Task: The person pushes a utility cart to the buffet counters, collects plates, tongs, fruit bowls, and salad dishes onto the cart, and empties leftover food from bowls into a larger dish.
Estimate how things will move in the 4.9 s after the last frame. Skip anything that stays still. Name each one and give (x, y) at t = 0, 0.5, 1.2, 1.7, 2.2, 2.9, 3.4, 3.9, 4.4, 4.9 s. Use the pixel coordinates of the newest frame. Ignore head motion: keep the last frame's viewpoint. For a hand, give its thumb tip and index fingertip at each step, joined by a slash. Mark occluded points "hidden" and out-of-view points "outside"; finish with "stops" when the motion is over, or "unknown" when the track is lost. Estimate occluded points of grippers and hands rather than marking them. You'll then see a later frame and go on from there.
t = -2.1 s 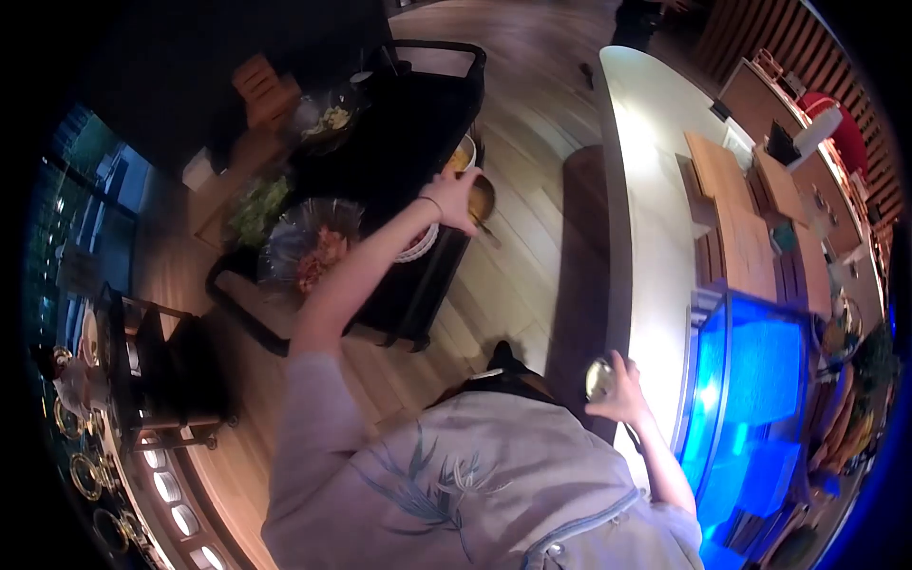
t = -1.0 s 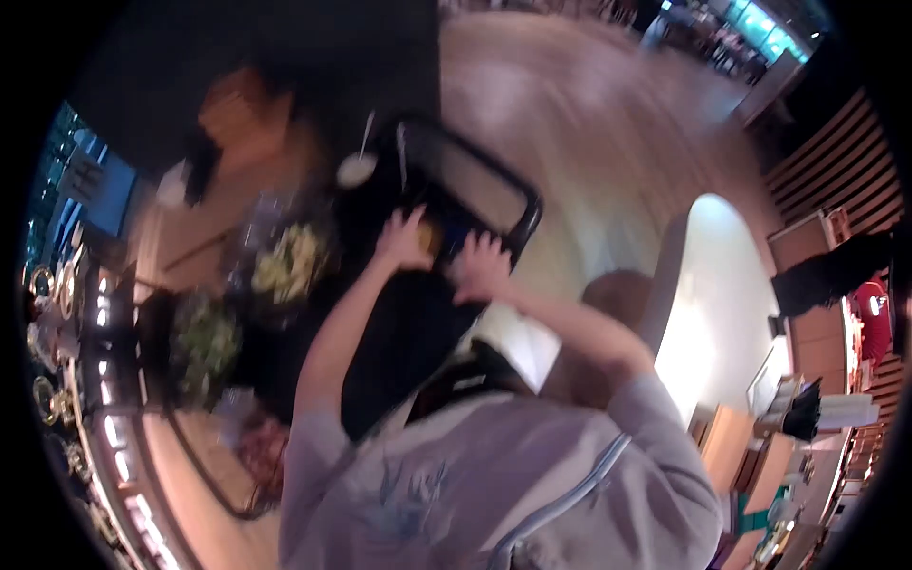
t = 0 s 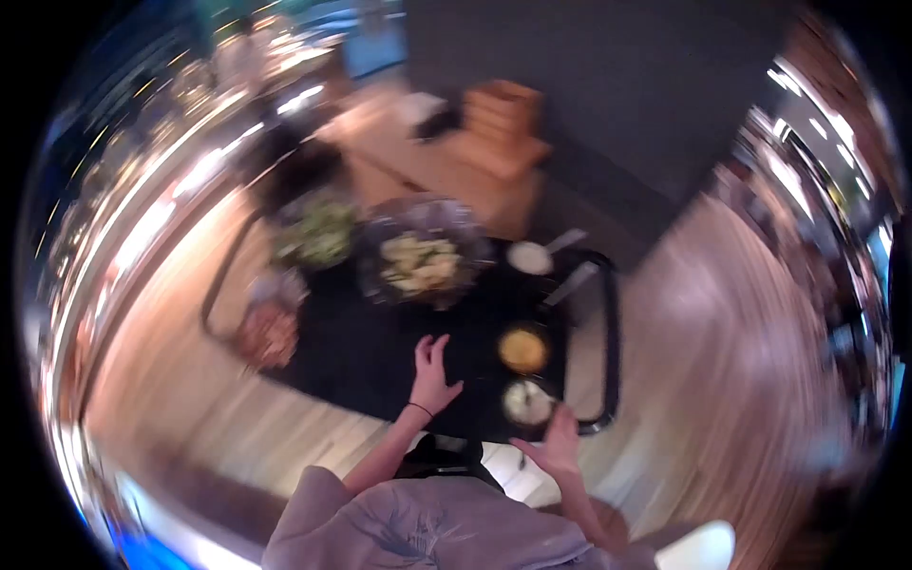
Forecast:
white bowl of vegetable sticks in orange sauce: hidden hidden (79, 445) (79, 445) (79, 445) (79, 445) (79, 445) (94, 455) (97, 468) (100, 473)
left hand: (462, 380)/(447, 335) (279, 459)/(255, 445) (189, 486)/(181, 489) (121, 522)/(126, 532) (140, 550)/(142, 550) (107, 508)/(115, 520) (85, 478)/(90, 488) (80, 457)/(86, 471) (75, 454)/(80, 462) (82, 452)/(89, 465)
right hand: (514, 441)/(560, 401) (340, 398)/(355, 378) (162, 406)/(157, 391) (103, 434)/(97, 430) (96, 421)/(94, 417) (79, 418)/(80, 419) unknown

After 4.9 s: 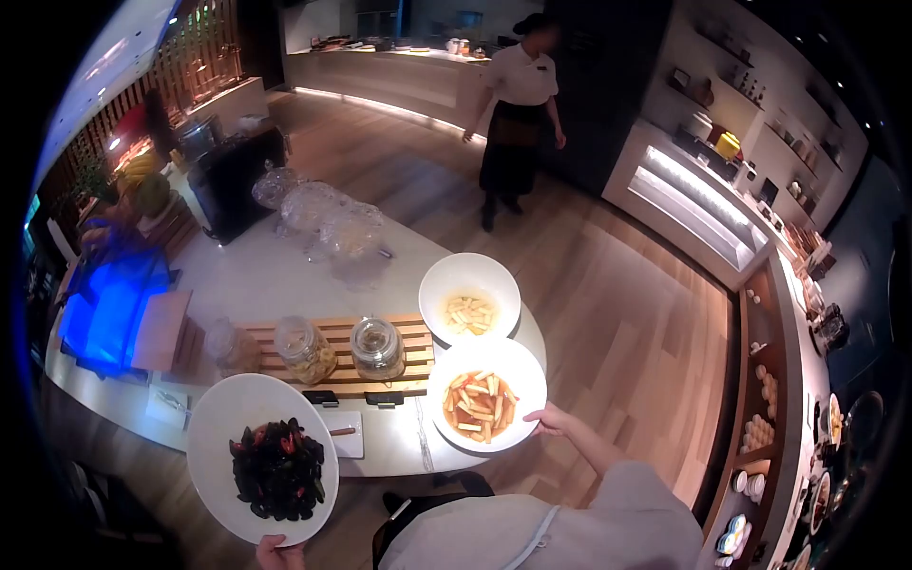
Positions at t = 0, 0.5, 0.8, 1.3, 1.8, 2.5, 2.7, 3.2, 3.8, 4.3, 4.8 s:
white bowl of black fungus salad: (264, 460) (260, 470) (273, 479) (237, 531) (182, 551) outside hidden hidden hidden hidden hidden
white bowl of vegetable sticks in orange sauce: (486, 395) (492, 403) (487, 418) (442, 425) (271, 446) (155, 473) (150, 485) (137, 515) (137, 547) hidden hidden
left hand: (276, 536)/(261, 507) (283, 541)/(266, 521) (297, 539)/(286, 516) (273, 561)/(263, 546) outside outside outside unknown
right hand: (526, 416)/(519, 401) (526, 433)/(519, 416) (515, 453)/(513, 438) (468, 461)/(468, 454) (291, 469)/(290, 451) (158, 475)/(158, 468) (152, 486)/(151, 480) (134, 508)/(133, 505) (125, 530)/(126, 531) unknown

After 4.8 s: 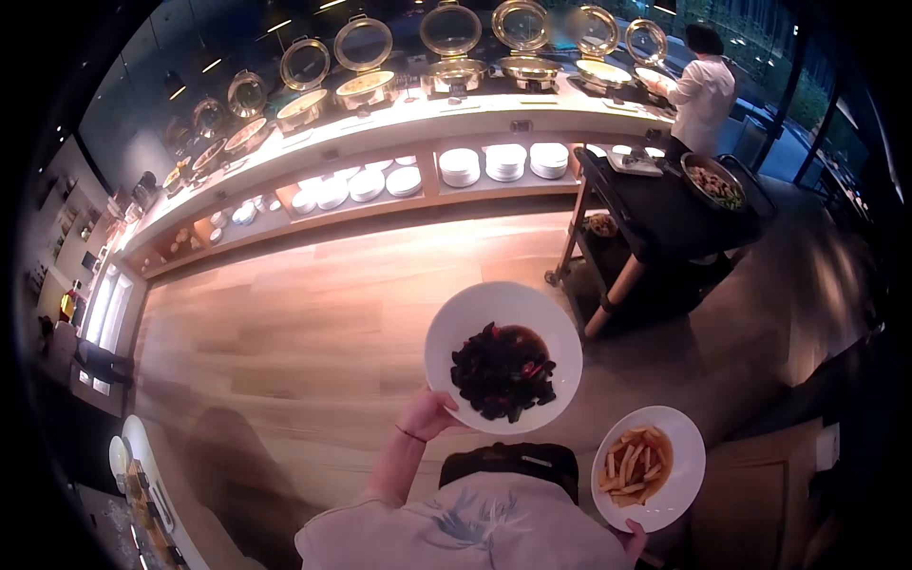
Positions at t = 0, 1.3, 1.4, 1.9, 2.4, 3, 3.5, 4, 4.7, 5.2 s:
white bowl of black fungus salad: (503, 358) (494, 255) (498, 249) (522, 244) (536, 251) (532, 254) (532, 254) (538, 253) stops
white bowl of vegetable sticks in orange sauce: (648, 469) (633, 325) (635, 330) (641, 358) (647, 362) (648, 357) (646, 359) (649, 363) stops
left hand: (454, 404)/(462, 375) (474, 285)/(472, 275) (475, 275)/(475, 267) (493, 268)/(497, 257) (508, 273)/(513, 263) stops
right hand: (631, 523)/(640, 503) (635, 364)/(639, 356) (632, 368)/(638, 361) (626, 394)/(634, 392) (632, 398)/(641, 395) (637, 392)/(644, 388) (635, 395)/(643, 391) stops

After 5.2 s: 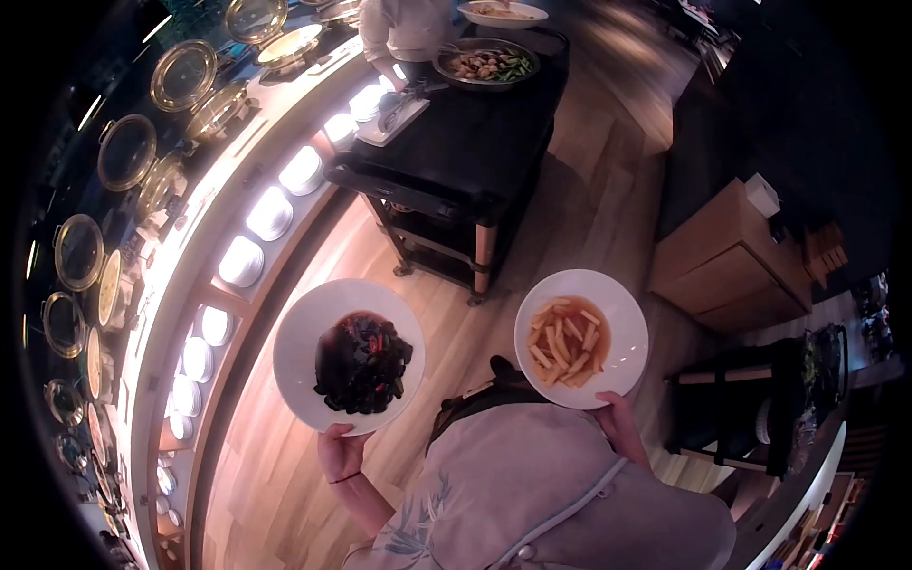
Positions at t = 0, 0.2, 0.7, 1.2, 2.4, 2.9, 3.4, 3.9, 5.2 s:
white bowl of black fungus salad: (349, 356) (347, 349) (382, 329) (364, 302) (362, 246) (359, 244) (363, 205) (352, 176) (313, 310)
white bowl of vegetable sticks in orange sauce: (581, 339) (586, 340) (616, 361) (599, 346) (568, 204) (484, 165) (429, 135) (423, 119) (423, 103)
left hand: (348, 425)/(339, 396) (343, 419)/(338, 389) (367, 406)/(363, 371) (345, 380)/(347, 347) (355, 300)/(346, 287) (345, 278)/(338, 277) (338, 223)/(321, 208) (318, 195)/(303, 172) (276, 377)/(269, 361)
right hand: (600, 395)/(599, 374) (603, 397)/(604, 374) (627, 417)/(631, 392) (614, 402)/(617, 380) (615, 242)/(612, 222) (534, 161)/(525, 157) (453, 104)/(433, 98) (452, 84)/(433, 75) (472, 64)/(468, 53)

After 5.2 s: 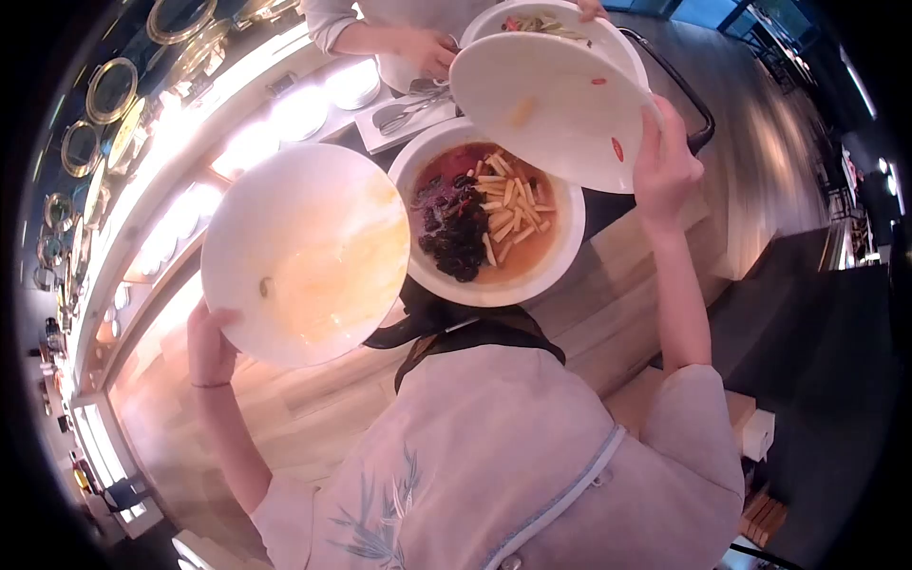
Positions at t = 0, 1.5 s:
white bowl of black fungus salad: (305, 255) (303, 300)
white bowl of vegetable sticks in orange sauce: (559, 114) (608, 293)
left hand: (232, 309)/(238, 282) (259, 368)/(257, 337)
right hand: (649, 113)/(655, 98) (647, 355)/(656, 338)

